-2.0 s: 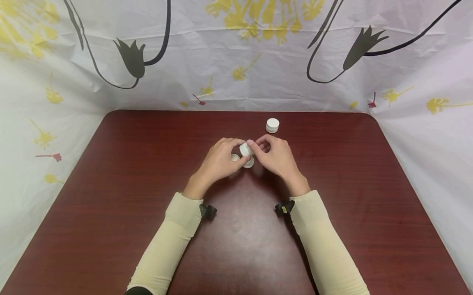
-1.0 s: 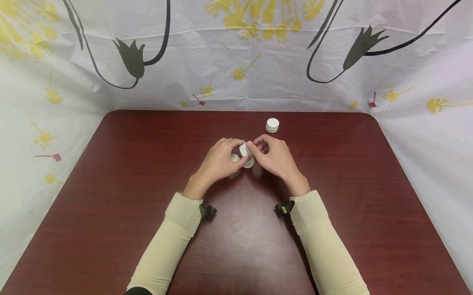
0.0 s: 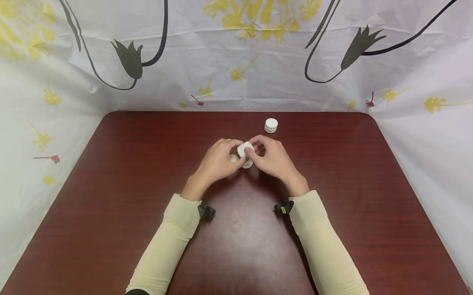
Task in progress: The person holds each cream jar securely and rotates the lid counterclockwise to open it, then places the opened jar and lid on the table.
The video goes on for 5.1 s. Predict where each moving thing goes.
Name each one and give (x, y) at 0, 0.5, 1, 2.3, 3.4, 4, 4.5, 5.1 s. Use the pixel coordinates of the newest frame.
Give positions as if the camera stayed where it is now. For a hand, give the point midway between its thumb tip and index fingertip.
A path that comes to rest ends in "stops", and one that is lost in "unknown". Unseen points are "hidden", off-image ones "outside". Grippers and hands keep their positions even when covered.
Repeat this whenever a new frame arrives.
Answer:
small white cream jar: (242, 152) (243, 152) (243, 153) (242, 152) (241, 152) (237, 150) (226, 147) (233, 160)
left hand: (249, 152) (250, 152) (250, 153) (251, 153) (248, 153) (243, 150) (231, 147) (238, 161)

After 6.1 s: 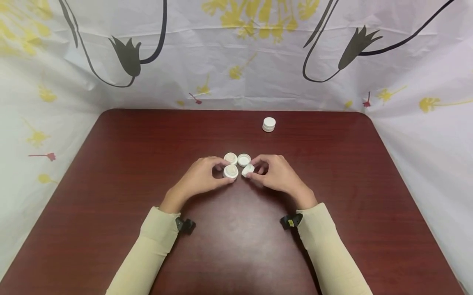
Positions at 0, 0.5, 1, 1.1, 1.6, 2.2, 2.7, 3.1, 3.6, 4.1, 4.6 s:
small white cream jar with lid: (269, 125) (269, 125) (269, 125) (269, 125) (269, 125) (269, 125) (269, 125) (269, 125) (267, 131) (268, 135) (258, 135)
left hand: (236, 174) (235, 176) (236, 176) (236, 176) (230, 177) (229, 146) (237, 139) (239, 138) (238, 139) (238, 139) (243, 141)
right hand: (252, 172) (252, 174) (253, 174) (253, 173) (255, 171) (267, 143) (276, 124) (272, 126) (268, 130) (269, 134) (260, 134)

